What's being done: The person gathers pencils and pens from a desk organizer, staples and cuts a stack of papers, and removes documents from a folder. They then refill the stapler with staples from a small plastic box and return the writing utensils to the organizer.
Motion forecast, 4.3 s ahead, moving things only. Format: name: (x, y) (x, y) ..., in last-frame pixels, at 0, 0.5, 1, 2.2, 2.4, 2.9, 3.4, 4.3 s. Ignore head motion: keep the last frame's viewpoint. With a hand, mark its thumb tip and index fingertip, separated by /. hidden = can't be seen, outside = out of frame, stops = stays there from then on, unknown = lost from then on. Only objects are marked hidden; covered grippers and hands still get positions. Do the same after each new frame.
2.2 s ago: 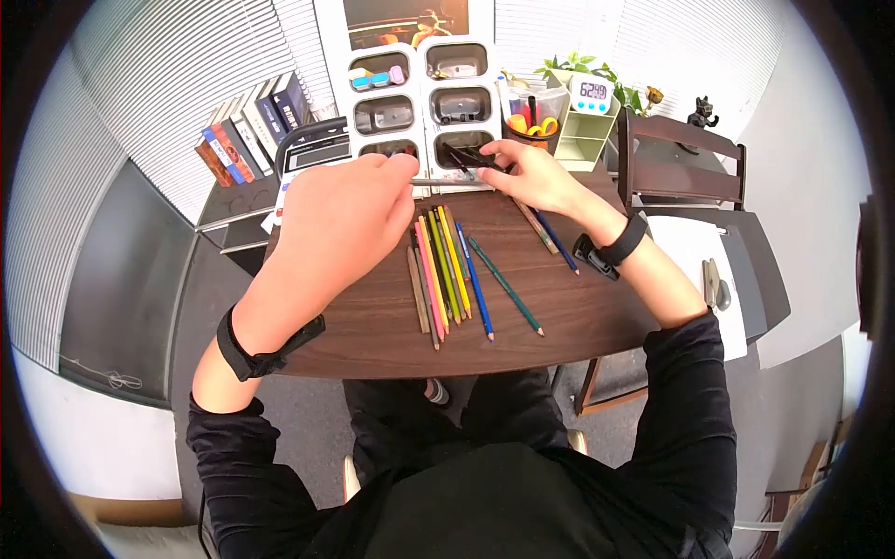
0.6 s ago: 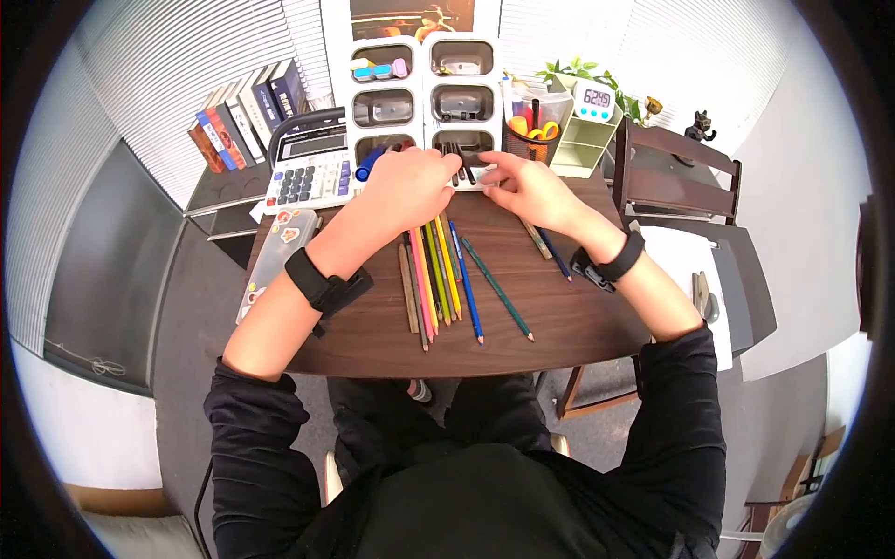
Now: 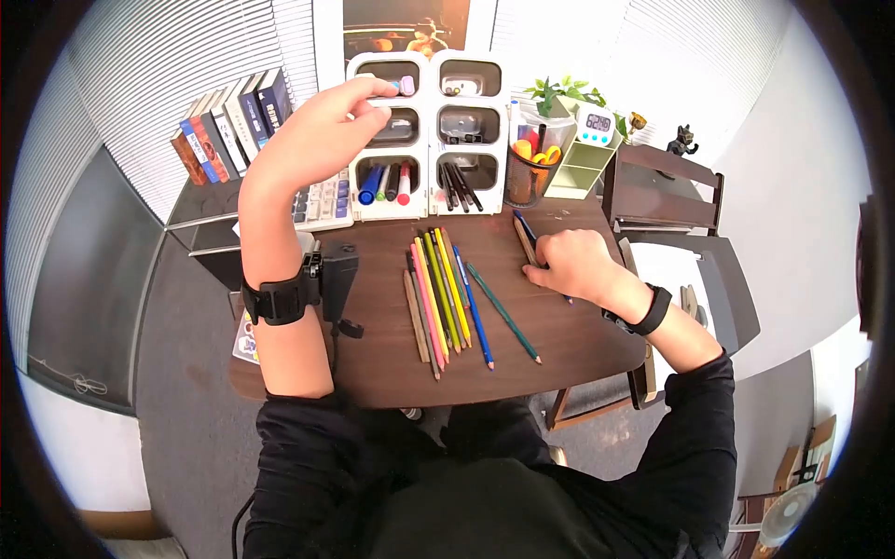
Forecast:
brown barrel pen: (526, 243) (471, 174) (385, 135) hidden hidden hidden hidden hidden
brown barrel pen: (415, 316) (415, 316) (415, 316) (389, 315) (368, 191) (390, 138) hidden hidden
left hand: (381, 115)/(389, 98) (334, 114)/(335, 96) (349, 132)/(341, 118) stops
right hand: (532, 272)/(554, 264) (516, 193)/(526, 188) (410, 147)/(414, 133) (424, 333)/(405, 329) (390, 226)/(368, 213) (403, 156)/(390, 139) (477, 281)/(466, 275) (479, 278)/(458, 270)

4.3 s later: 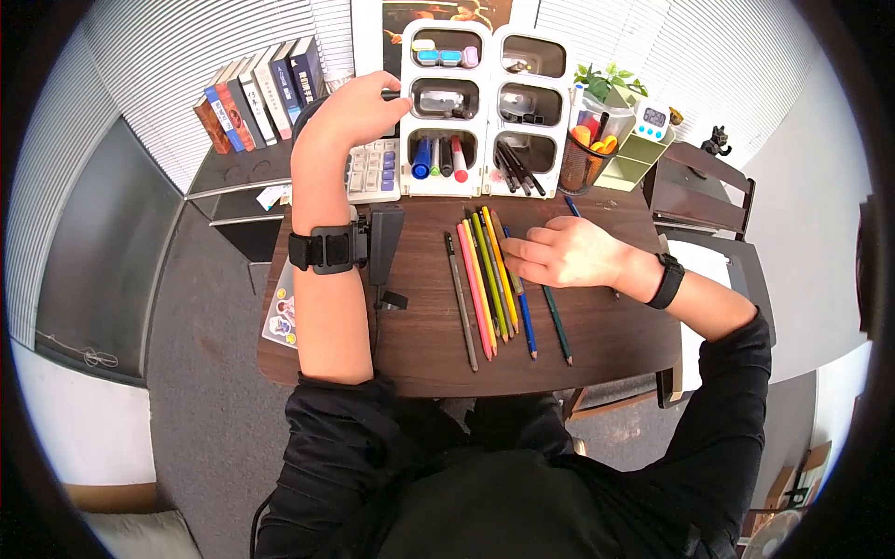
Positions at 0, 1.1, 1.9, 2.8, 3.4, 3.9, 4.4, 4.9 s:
brown barrel pen: (506, 252) (524, 265) (633, 132) (638, 134) (622, 143) (471, 65) (456, 102) hidden
left hand: (405, 101)/(390, 86) (403, 90)/(385, 71) (545, 145)/(556, 113) (545, 148)/(567, 116) (579, 161)/(588, 121) (459, 64)/(453, 47) (428, 111)/(429, 93) (440, 120)/(438, 104)
right hand: (535, 265)/(515, 255) (542, 271)/(523, 267) (591, 138)/(575, 118) (591, 155)/(575, 113) (554, 170)/(570, 162) (552, 169)/(560, 158) (536, 192)/(541, 184) (545, 244)/(546, 239)

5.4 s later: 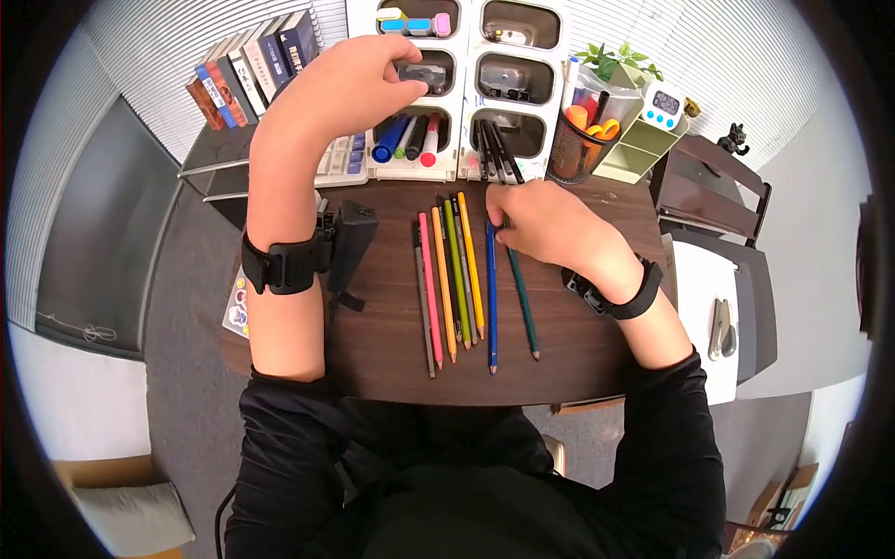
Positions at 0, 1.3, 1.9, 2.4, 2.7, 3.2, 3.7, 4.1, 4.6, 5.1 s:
dark green pencil: (522, 293) (520, 271) (643, 36) (525, 28) hidden hidden hidden hidden hidden hidden
navy blue pencil: hidden hidden (589, 243) (589, 243) (589, 243) (585, 245) (667, 114) (537, 22) (511, 32) (500, 26)
right hand: (505, 237)/(505, 219) (496, 255)/(486, 235) (657, 68)/(664, 43) (539, 50)/(538, 28) (563, 67)/(564, 38) (581, 242)/(594, 237) (634, 112)/(618, 109) (543, 33)/(541, 25) (502, 50)/(502, 25) (484, 41)/(486, 24)

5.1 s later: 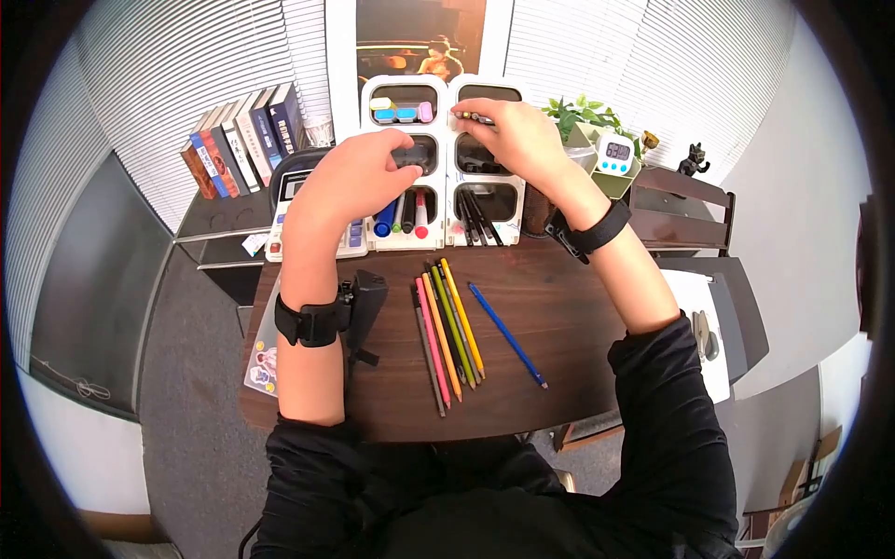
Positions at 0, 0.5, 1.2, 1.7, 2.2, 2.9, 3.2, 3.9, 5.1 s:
bright blue pencil: (508, 335) (508, 335) (509, 335) (617, 167) (508, 117) hidden hidden hidden hidden
yellow pencil: (463, 319) (463, 319) (463, 319) (463, 319) (463, 319) (463, 319) (463, 319) (467, 315) (509, 125)
right hand: (460, 126)/(461, 109) (479, 132)/(470, 109) (502, 335)/(515, 320) (620, 148)/(609, 145) (514, 126)/(513, 113) (497, 222)/(492, 220) (459, 288)/(467, 279) (442, 304)/(459, 290) (520, 133)/(521, 109)

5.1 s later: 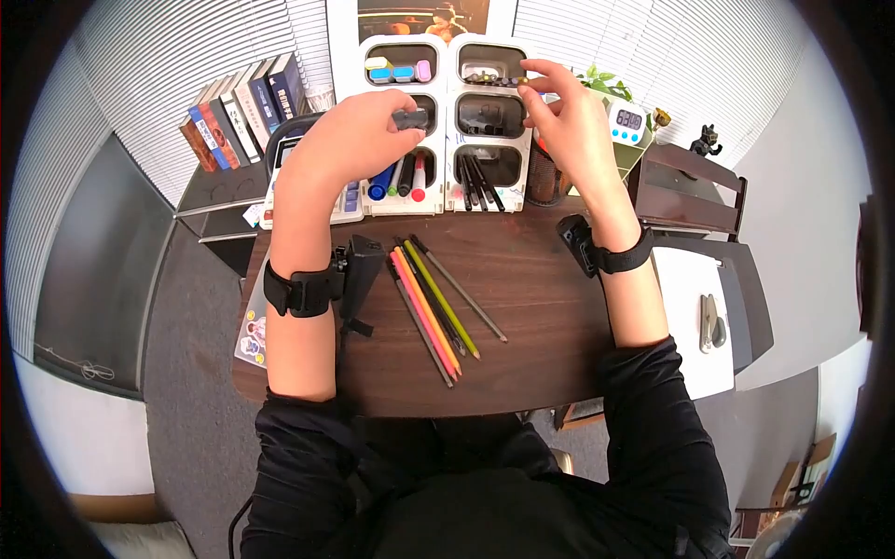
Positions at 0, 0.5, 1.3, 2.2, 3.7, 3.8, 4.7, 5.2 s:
olive green pencil: (442, 298) (442, 298) (441, 298) (581, 83) (511, 81) (511, 81) hidden hidden
pink pencil: (424, 314) (424, 314) (424, 314) (424, 314) (424, 314) (424, 314) (434, 313) (470, 258)
orange pencil: (429, 310) (429, 310) (429, 310) (429, 310) (429, 310) (429, 310) (457, 332) (458, 305)
left hand: (416, 133)/(407, 107) (416, 133)/(409, 107) (417, 132)/(409, 106) (413, 132)/(406, 106) (420, 135)/(413, 109) (421, 136)/(413, 109) (418, 134)/(411, 106) (396, 125)/(389, 100)
right hand: (525, 91)/(526, 68) (516, 96)/(520, 74) (437, 281)/(452, 270) (590, 80)/(578, 68) (547, 88)/(540, 61) (543, 92)/(536, 64) (423, 298)/(445, 283) (436, 220)/(433, 239)

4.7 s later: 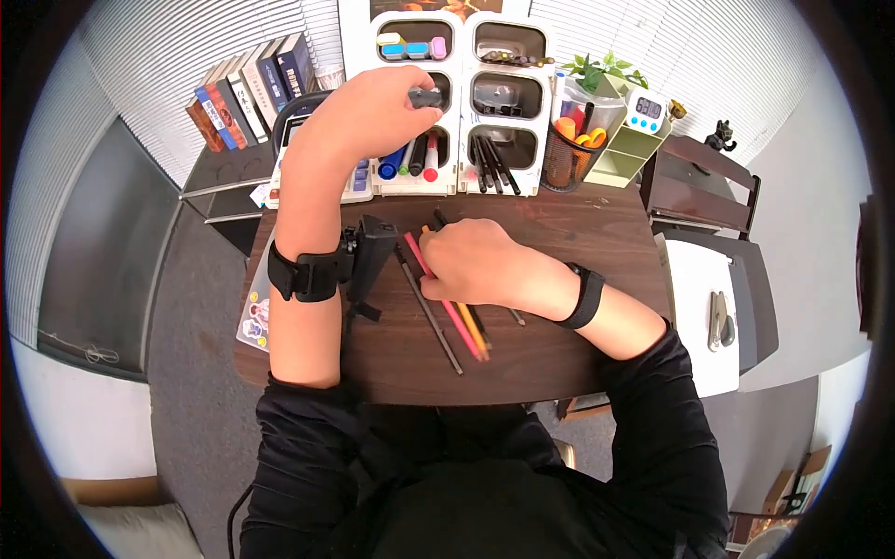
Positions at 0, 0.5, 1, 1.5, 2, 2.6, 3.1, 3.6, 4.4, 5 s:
pink pencil: (443, 298) (485, 242) (584, 41) (557, 59) hidden hidden hidden hidden hidden hidden
orange pencil: (467, 319) (469, 291) (469, 291) (469, 291) (469, 291) (469, 294) (675, 53) (555, 56) (543, 52) (543, 52)
gray graphite pencil: (428, 310) (428, 310) (428, 310) (428, 310) (428, 310) (428, 310) (430, 318) (448, 300) (376, 134) (448, 74)
left hand: (432, 112)/(425, 83) (409, 101)/(401, 77) (434, 114)/(427, 88) (436, 115)/(427, 86) (427, 111)/(420, 83) (391, 212)/(387, 198) (379, 278)/(393, 260) (388, 265)/(394, 253) (292, 93)/(292, 80) (396, 75)/(381, 67)
right hand: (432, 283)/(455, 267) (451, 200)/(447, 221) (584, 46)/(578, 36) (560, 65)/(562, 48) (547, 94)/(541, 76) (441, 272)/(461, 257) (715, 35)/(682, 23) (563, 48)/(560, 26) (585, 53)/(577, 44) (573, 83)/(577, 88)

